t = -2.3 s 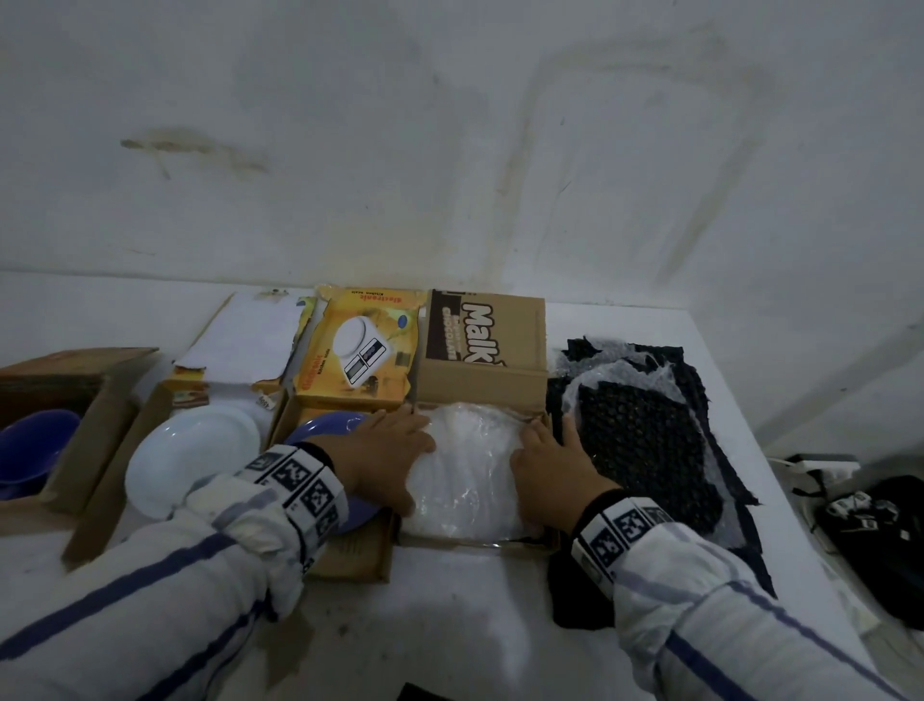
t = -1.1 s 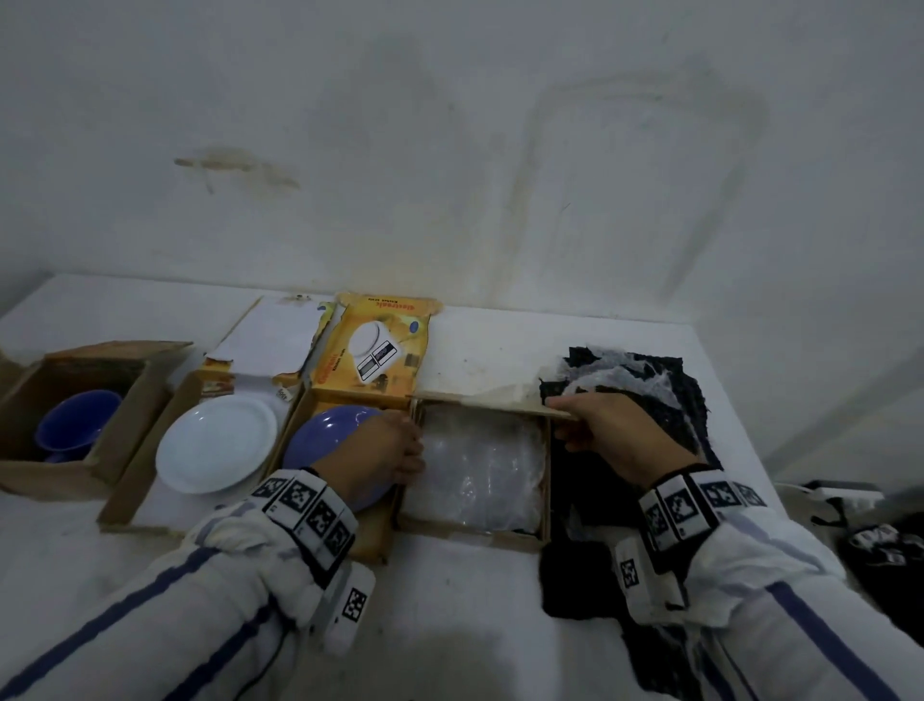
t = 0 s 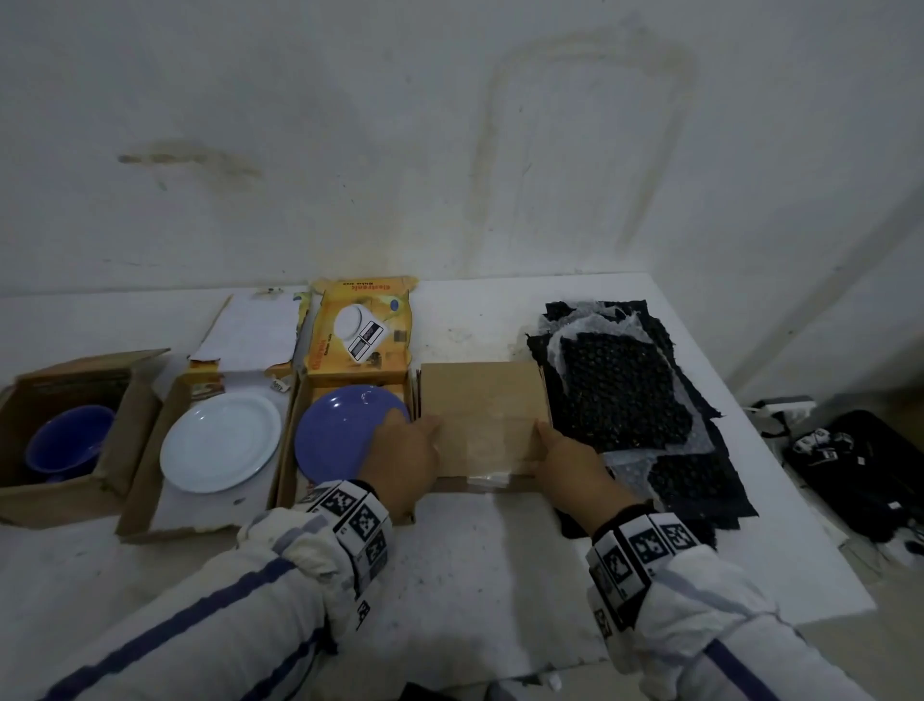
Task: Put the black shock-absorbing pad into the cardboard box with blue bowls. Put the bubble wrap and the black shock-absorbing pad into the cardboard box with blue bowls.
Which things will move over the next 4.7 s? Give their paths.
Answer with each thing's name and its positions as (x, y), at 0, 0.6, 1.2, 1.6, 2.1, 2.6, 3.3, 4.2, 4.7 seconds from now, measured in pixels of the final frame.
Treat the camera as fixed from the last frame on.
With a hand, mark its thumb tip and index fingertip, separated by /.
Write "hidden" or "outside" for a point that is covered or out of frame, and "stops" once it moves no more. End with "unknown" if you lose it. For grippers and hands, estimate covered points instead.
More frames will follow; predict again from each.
flat brown cardboard box: (484, 425) (489, 409) (491, 379) (484, 370) (481, 356) (471, 364) (480, 381) (485, 409) (485, 409)
small black pad: (618, 390) (618, 390) (618, 390) (618, 390) (618, 390) (618, 390) (618, 390) (617, 366) (545, 327)
left hand: (423, 434)/(423, 409) (439, 380)/(445, 392) (439, 405)/(451, 369) (457, 394)/(449, 346) (453, 387)/(445, 344) (456, 385)/(446, 341) (480, 403)/(459, 360) (510, 420)/(503, 402) (563, 369)/(544, 323)
right hand: (549, 459)/(542, 418) (552, 389)/(550, 393) (535, 326)/(534, 343) (502, 336)/(503, 333) (504, 368)/(498, 377) (460, 344)/(498, 338) (490, 400)/(498, 356) (597, 402)/(591, 385) (544, 341)/(541, 343)

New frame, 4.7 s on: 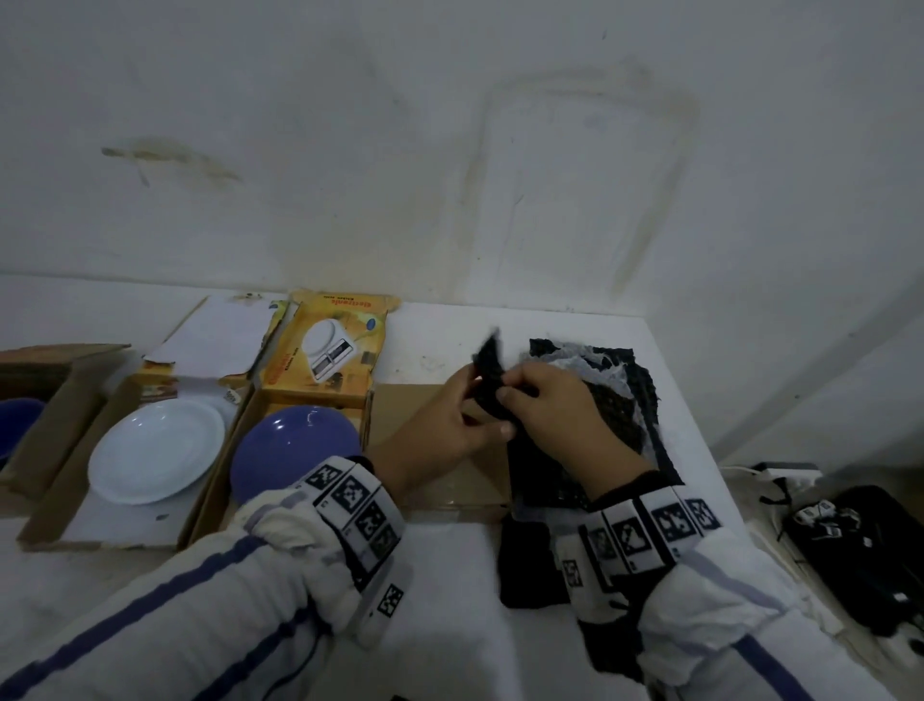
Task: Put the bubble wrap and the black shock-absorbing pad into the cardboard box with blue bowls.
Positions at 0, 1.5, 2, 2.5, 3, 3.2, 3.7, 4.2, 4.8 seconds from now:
small black pad: (491, 379) (290, 532) (313, 538) stops
small black pad: (614, 419) (614, 419) (614, 419) (578, 426) (406, 391) (309, 419) (250, 524) (248, 530) (238, 531)
left hand: (513, 422)/(504, 368) (297, 523)/(309, 518) (376, 462)/(385, 460) (494, 456)/(506, 440) (394, 402)/(392, 388) (289, 427)/(271, 406) (216, 504)/(239, 504) (221, 530)/(211, 528) (450, 448)/(461, 432)
right hand: (500, 389)/(497, 390) (314, 525)/(320, 527) (498, 427)/(490, 422) (564, 459)/(555, 454) (402, 407)/(409, 391) (300, 445)/(313, 425) (250, 517)/(254, 508) (255, 530)/(250, 522) (517, 435)/(511, 426)

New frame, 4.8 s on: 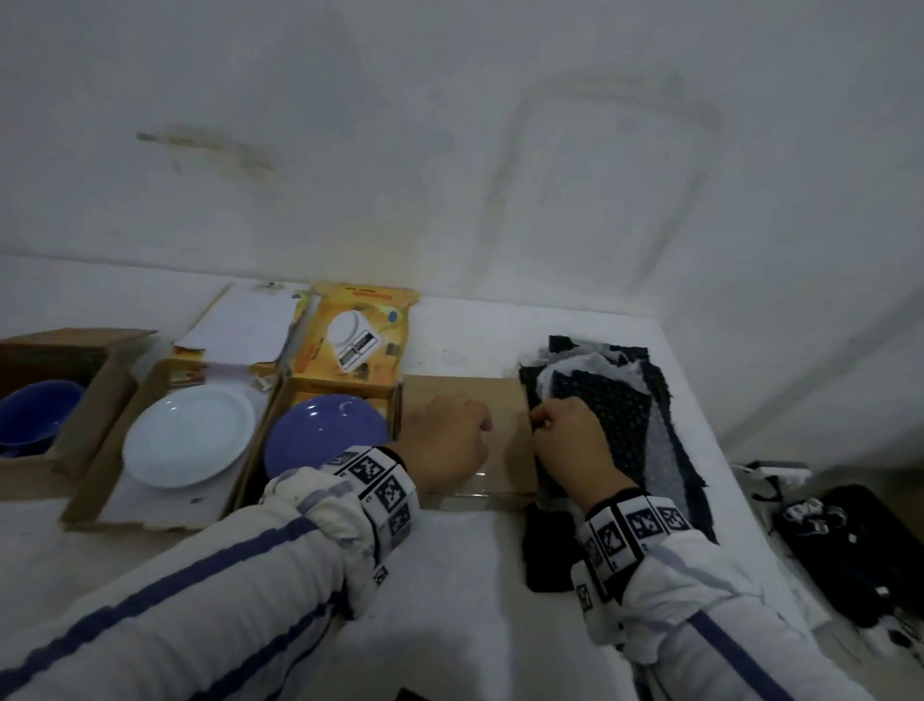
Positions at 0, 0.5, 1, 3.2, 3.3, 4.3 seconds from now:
small black pad: (603, 419) (594, 416) (469, 357) (351, 413) (347, 413) (368, 409)
left hand: (480, 437)/(489, 422) (539, 435)/(542, 419) (465, 379)/(456, 377) (345, 433)/(354, 413) (342, 432)/(346, 411) (572, 434)/(573, 408)
right hand: (543, 426)/(535, 417) (584, 449)/(580, 446) (475, 389)/(474, 375) unknown

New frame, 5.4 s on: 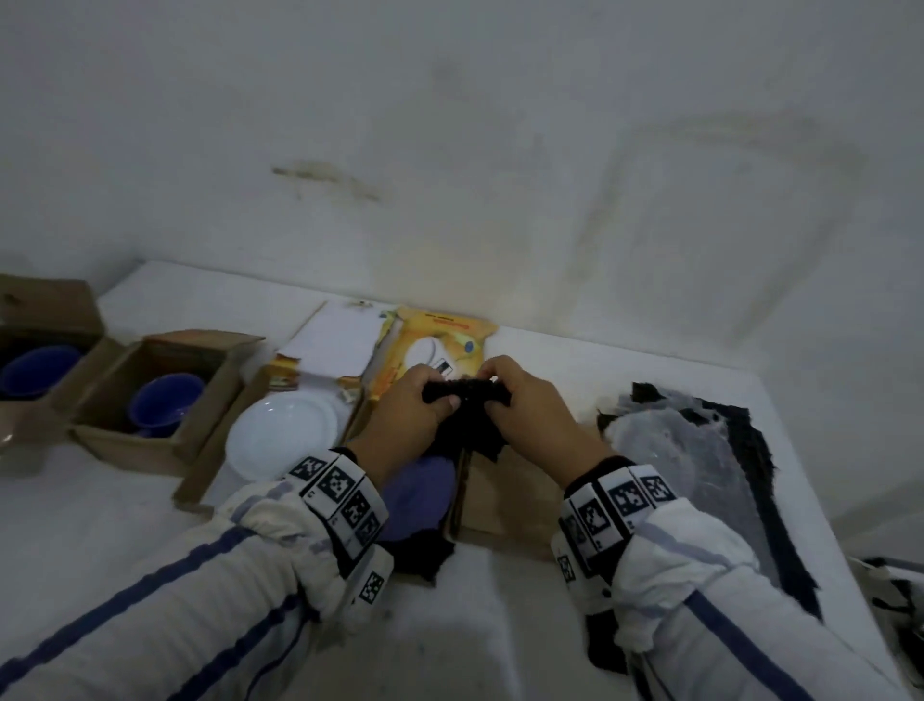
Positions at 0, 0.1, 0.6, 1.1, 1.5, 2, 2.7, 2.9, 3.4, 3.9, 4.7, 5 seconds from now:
small black pad: (466, 409) (427, 421) (381, 420) (383, 435) (377, 420) (377, 420) (377, 420) (377, 420) hidden hidden hidden hidden
clear bubble wrap sheet: (681, 474) (681, 474) (681, 474) (681, 474) (681, 474) (675, 493) (677, 506) (635, 487) (437, 451) (367, 439) (385, 470) (391, 468)
left hand: (452, 398)/(445, 393) (404, 408)/(405, 399) (357, 422)/(364, 434) (346, 464)/(351, 451) (436, 425)/(445, 415) (605, 471)/(603, 454) (640, 431)/(621, 419) (586, 430)/(583, 406) (403, 387)/(396, 365) (320, 388)/(316, 359) (353, 417)/(348, 397) (366, 484)/(380, 424)
right hand: (494, 403)/(477, 380) (460, 408)/(441, 397) (388, 415)/(392, 409) (387, 446)/(384, 437) (460, 413)/(451, 404) (681, 495)/(670, 485) (671, 492)/(667, 500) (632, 479)/(629, 484) (490, 430)/(512, 429) (428, 447)/(430, 424) (458, 422)/(457, 412) (439, 433)/(443, 426)

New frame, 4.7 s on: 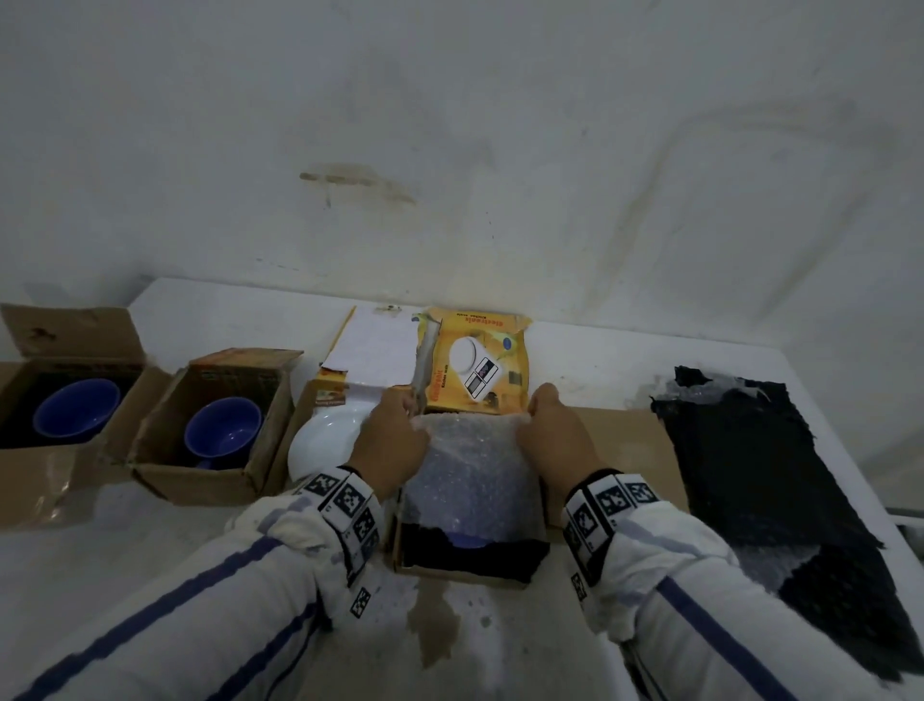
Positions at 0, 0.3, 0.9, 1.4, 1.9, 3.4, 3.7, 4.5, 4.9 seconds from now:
large black pad sheet: (758, 474) (758, 474) (758, 474) (758, 474) (726, 471) (466, 477) (477, 490) (476, 501) (488, 499)
left hand: (424, 427)/(415, 406) (443, 493)/(445, 431) (462, 495)/(452, 453) (601, 458)/(611, 436) (695, 480)/(691, 452) (421, 471)/(403, 433) (463, 468)/(470, 473) (448, 530)/(465, 437) (450, 531)/(467, 436)
right hand: (533, 422)/(529, 412) (512, 434)/(510, 427) (494, 471)/(484, 429) (675, 443)/(661, 426) (722, 488)/(716, 473) (476, 509)/(474, 465) (463, 503)/(466, 474) (478, 471)/(502, 433) (504, 447)/(505, 447)

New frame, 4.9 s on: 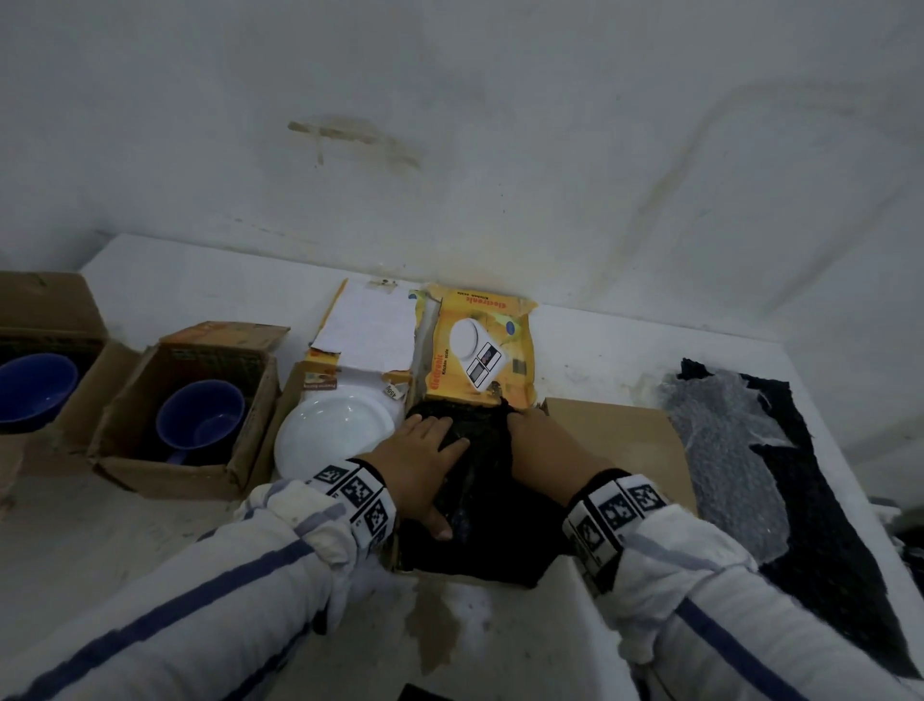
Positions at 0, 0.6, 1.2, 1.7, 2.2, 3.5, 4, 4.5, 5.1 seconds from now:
yellow kitchen scale box: (476, 431) (476, 431) (476, 431) (476, 431) (476, 431) (473, 413) (476, 470) stops
left hand: (450, 533)/(468, 430) (427, 515)/(442, 418) (410, 546)/(463, 431) (414, 544)/(464, 432) (412, 540)/(468, 431) (420, 541)/(460, 429) (436, 522)/(440, 433) (409, 395)/(430, 422) (415, 372)/(434, 420)
right hand: (509, 445)/(511, 445) (508, 488)/(511, 435) (504, 524)/(502, 442) (530, 446)/(505, 432) (506, 503)/(516, 460) (516, 359)/(515, 375) (546, 425)/(536, 413) (518, 440)/(507, 441) (556, 432)/(537, 438)

